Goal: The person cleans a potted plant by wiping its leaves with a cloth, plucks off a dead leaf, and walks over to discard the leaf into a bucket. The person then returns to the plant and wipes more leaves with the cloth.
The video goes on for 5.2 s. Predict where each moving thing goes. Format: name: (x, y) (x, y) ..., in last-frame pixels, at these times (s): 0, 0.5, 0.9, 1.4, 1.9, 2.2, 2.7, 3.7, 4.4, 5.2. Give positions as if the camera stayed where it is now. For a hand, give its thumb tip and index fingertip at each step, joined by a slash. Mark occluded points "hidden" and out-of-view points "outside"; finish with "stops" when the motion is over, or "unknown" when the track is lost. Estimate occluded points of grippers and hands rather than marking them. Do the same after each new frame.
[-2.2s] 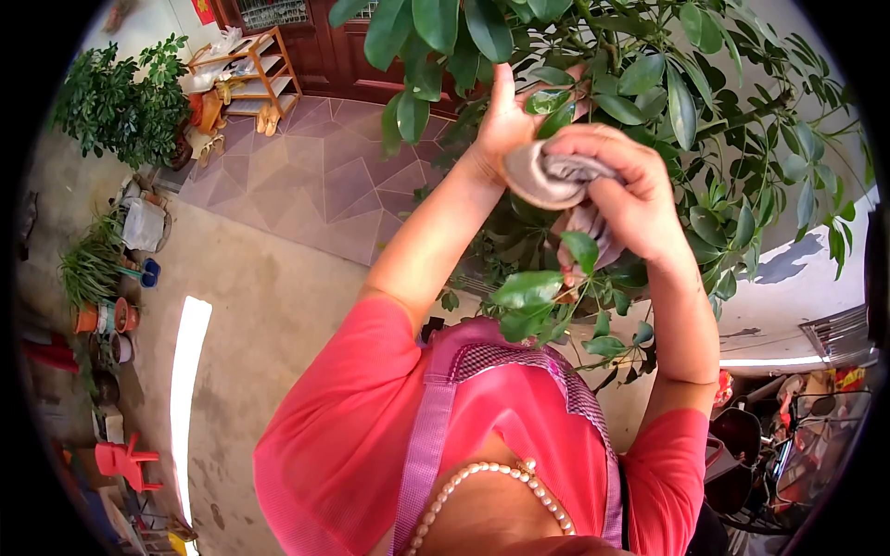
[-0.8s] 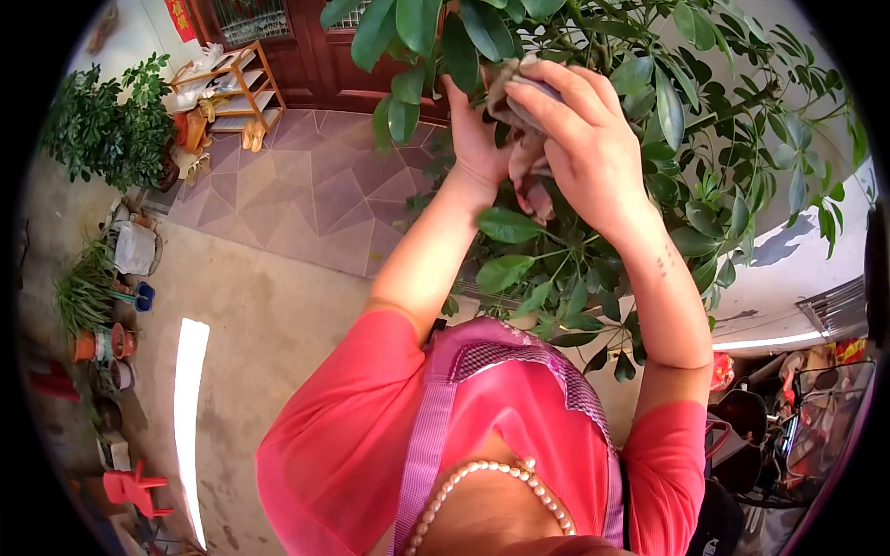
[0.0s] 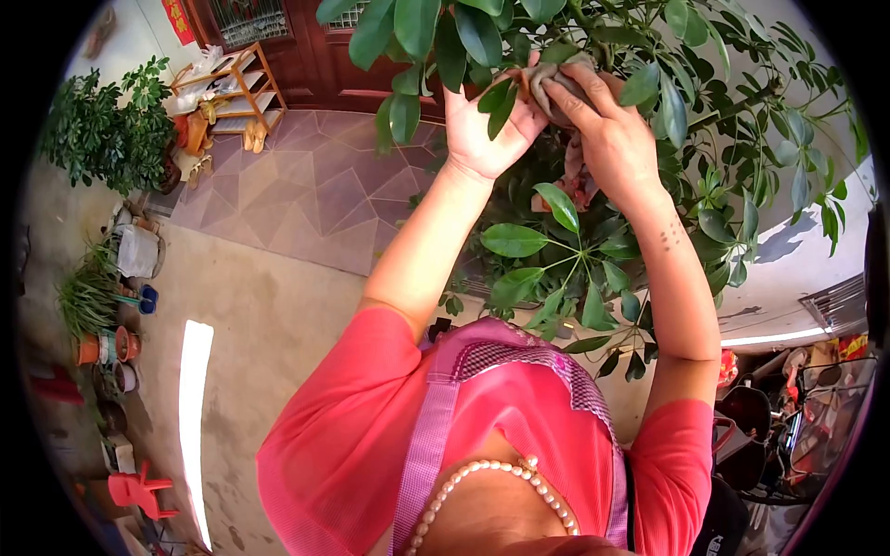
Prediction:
crumpled gray-pink cloth: (559, 104) (579, 110) (562, 107) (625, 97) (570, 107) (537, 89) (611, 96) (582, 142) (549, 73) (519, 222)
left hand: (454, 61)/(526, 50) (464, 56)/(531, 47) (471, 58)/(540, 50) (480, 40)/(523, 41) (473, 39)/(524, 41) (487, 36)/(529, 41) (465, 31)/(508, 41) (487, 37)/(526, 51) (474, 55)/(538, 72) (479, 128)/(462, 92)
right hand: (587, 123)/(558, 86) (617, 115)/(593, 77) (590, 101)/(563, 62) (651, 77)/(636, 33) (596, 101)/(578, 60) (561, 94)/(528, 61) (641, 59)/(631, 19) (597, 120)/(569, 99) (584, 108)/(565, 69) (566, 251)/(525, 196)

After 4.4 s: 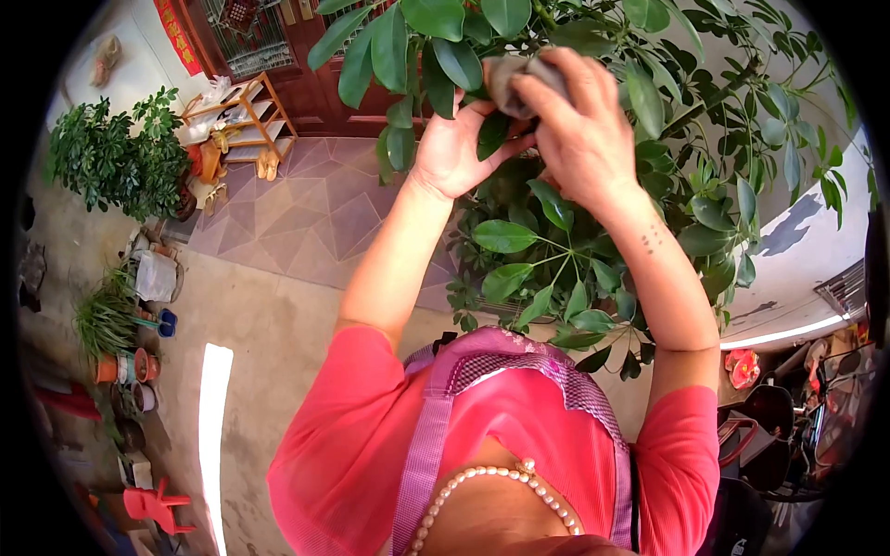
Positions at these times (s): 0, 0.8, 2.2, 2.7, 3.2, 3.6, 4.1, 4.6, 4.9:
crumpled gray-pink cloth: (517, 86) (507, 233) (677, 171) (685, 207) (671, 215) (653, 208) (615, 117) (608, 123) (603, 127)
left hand: (452, 78)/(516, 86) (464, 146)/(445, 114) (674, 171)/(680, 184) (612, 107)/(618, 91) (610, 60)/(630, 66) (600, 88)/(621, 95) (625, 121)/(626, 115) (584, 147)/(589, 125) (626, 137)/(629, 116)
right hand: (556, 116)/(531, 80) (557, 258)/(510, 208) (693, 159)/(685, 130) (705, 203)/(699, 183) (691, 210)/(676, 185) (679, 194)/(663, 159) (629, 109)/(637, 78) (618, 114)/(611, 88) (623, 136)/(603, 110)

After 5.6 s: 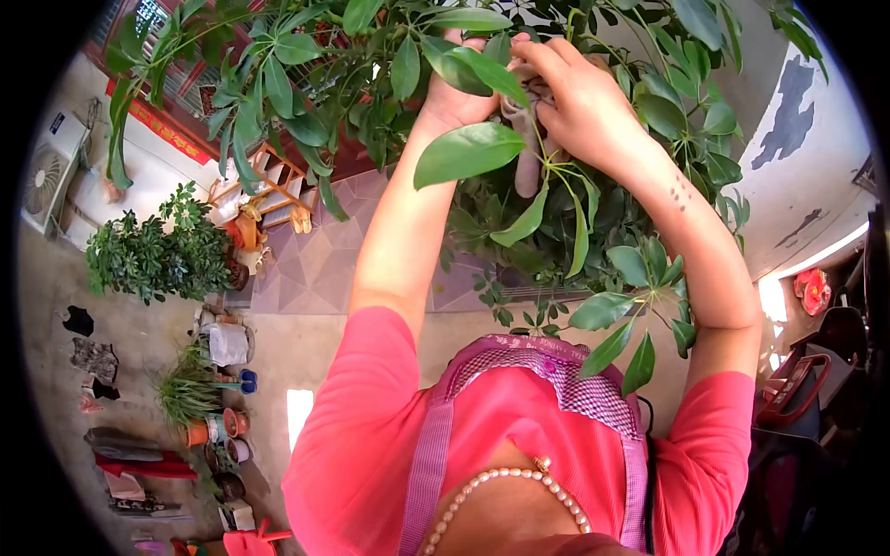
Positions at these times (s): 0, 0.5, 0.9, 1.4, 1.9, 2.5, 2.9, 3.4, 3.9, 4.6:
crumpled gray-pink cloth: (526, 125) (515, 176) (520, 231) (495, 281) (530, 159) (490, 149) (532, 98) (514, 179) (464, 155) (537, 249)
left hand: (505, 51)/(512, 31) (405, 44)/(474, 31) (435, 46)/(490, 44) (402, 78)/(469, 76) (445, 78)/(472, 77) (449, 85)/(474, 76) (435, 82)/(476, 62) (470, 79)/(488, 60) (456, 80)/(488, 62) (443, 102)/(459, 87)
right hand: (548, 93)/(520, 54) (518, 148)/(490, 142) (542, 231)/(497, 222) (528, 279)/(463, 274) (538, 126)/(518, 116) (492, 94)/(478, 82) (569, 59)/(529, 34) (532, 163)/(514, 149) (478, 157)/(457, 128) (558, 228)/(530, 224)

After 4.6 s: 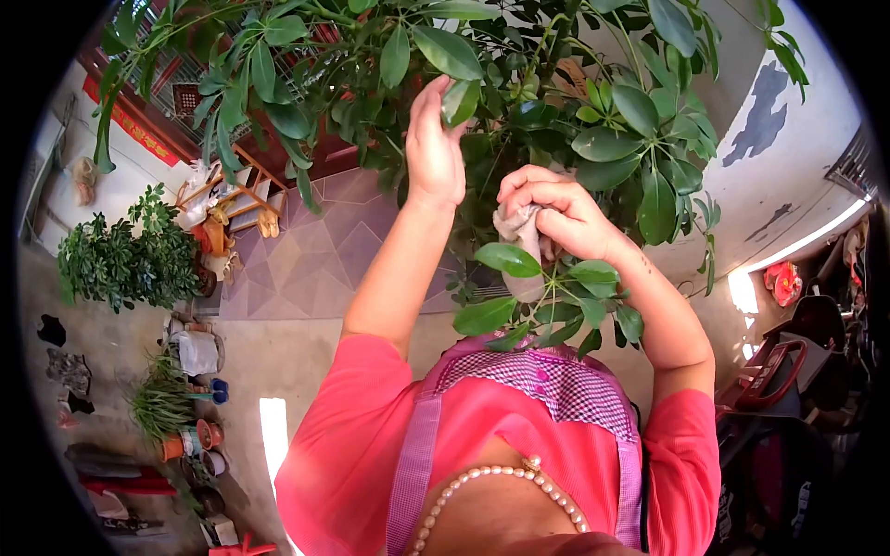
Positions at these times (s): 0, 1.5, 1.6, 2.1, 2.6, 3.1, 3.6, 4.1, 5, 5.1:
crumpled gray-pink cloth: (521, 239) (536, 262) (533, 262) (538, 257) (517, 218) (503, 263) (438, 293) (409, 291) (365, 297) (348, 337)
dried leaf cluster on a long stalk: hidden hidden hidden (522, 26) (440, 151) (426, 181) (350, 217) (376, 214) (313, 283) (319, 302)
left hand: (429, 94)/(445, 80) outside outside (455, 67)/(440, 71) (475, 236)/(482, 239) (457, 265)/(457, 254) (404, 259)/(405, 247) (380, 247)/(388, 239) (343, 328)/(364, 322) (352, 349)/(369, 343)
right hand: (542, 219)/(514, 214) (553, 242)/(528, 238) (551, 243)/(525, 238) (566, 230)/(540, 223) (541, 195)/(513, 177) (497, 211)/(479, 229) (416, 267)/(412, 261) (394, 259)/(394, 258) (367, 278)/(364, 255) (354, 343)/(343, 312)

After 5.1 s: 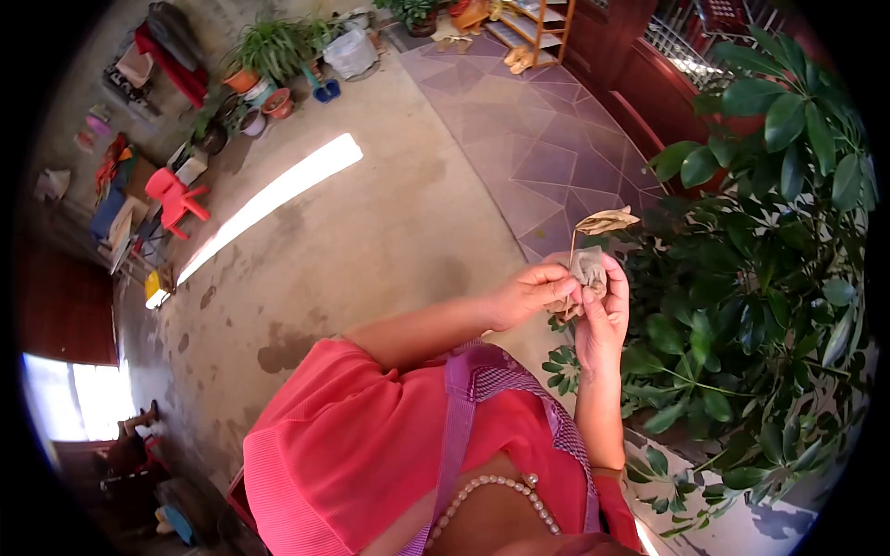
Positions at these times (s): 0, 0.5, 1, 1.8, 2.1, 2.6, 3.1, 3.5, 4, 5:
crumpled gray-pink cloth: (585, 277) (442, 268) (262, 208) (234, 119) (251, 94) (279, 50) (346, 8) outside outside outside
dried leaf cluster on a long stalk: (602, 222) (401, 175) (222, 169) (200, 113) (215, 79) (294, 10) outside outside outside outside
left hand: (569, 283)/(580, 297) (401, 241)/(420, 256) (230, 203)/(242, 205) (205, 125)/(214, 126) (220, 90)/(227, 91) (283, 26)/(288, 30) outside outside outside outside
right hand: (588, 291)/(606, 257) (457, 231)/(460, 215) (264, 211)/(264, 175) (235, 110)/(234, 115) (256, 85)/(250, 86) (278, 38)/(280, 41) (353, 1)/(353, 1) outside outside outside

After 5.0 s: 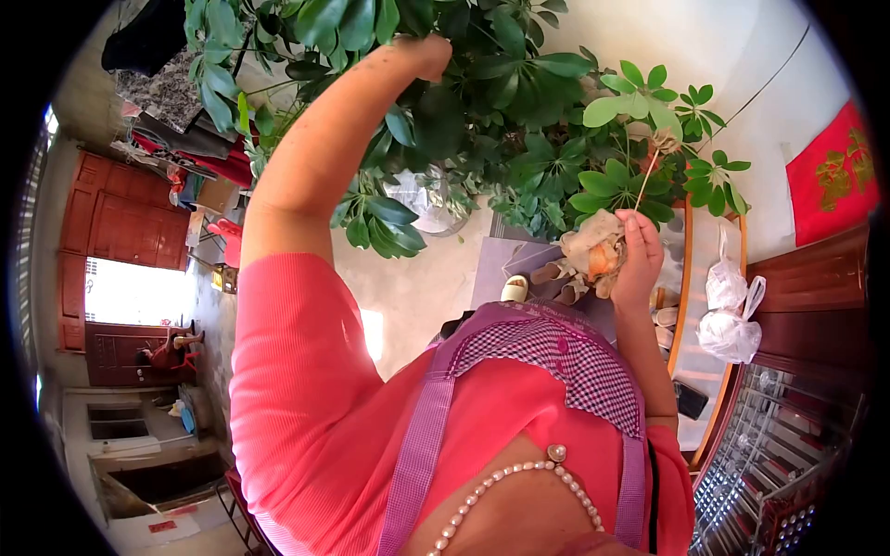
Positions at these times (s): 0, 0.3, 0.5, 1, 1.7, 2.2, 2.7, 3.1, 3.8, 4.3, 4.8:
crumpled gray-pink cloth: (595, 250) (561, 238) (502, 202) (451, 163) (487, 123) (540, 87) (580, 80) (557, 109) (567, 140) (558, 144) (532, 256)
dried leaf cluster on a long stalk: (665, 142) (550, 106) (463, 97) (384, 186) (412, 156) (475, 119) (512, 107) (474, 122) hidden hidden (477, 179)
left hand: (431, 76)/(436, 56) (395, 58)/(398, 35) (359, 54)/(362, 36) (365, 38)/(376, 22) (339, 49)/(364, 17) (361, 70)/(374, 55) (376, 70)/(391, 58) (454, 132)/(455, 130) (439, 120)/(437, 124) (442, 123)/(441, 128) (470, 218)/(475, 211)
right hand: (631, 221)/(620, 213) (577, 205)/(564, 201) (508, 172)/(499, 163) (439, 143)/(435, 144) (471, 107)/(470, 110) (523, 67)/(524, 65) (572, 55)/(567, 56) (532, 82)/(538, 83) (546, 96)/(535, 85) (547, 105)/(537, 100) (525, 226)/(524, 222)

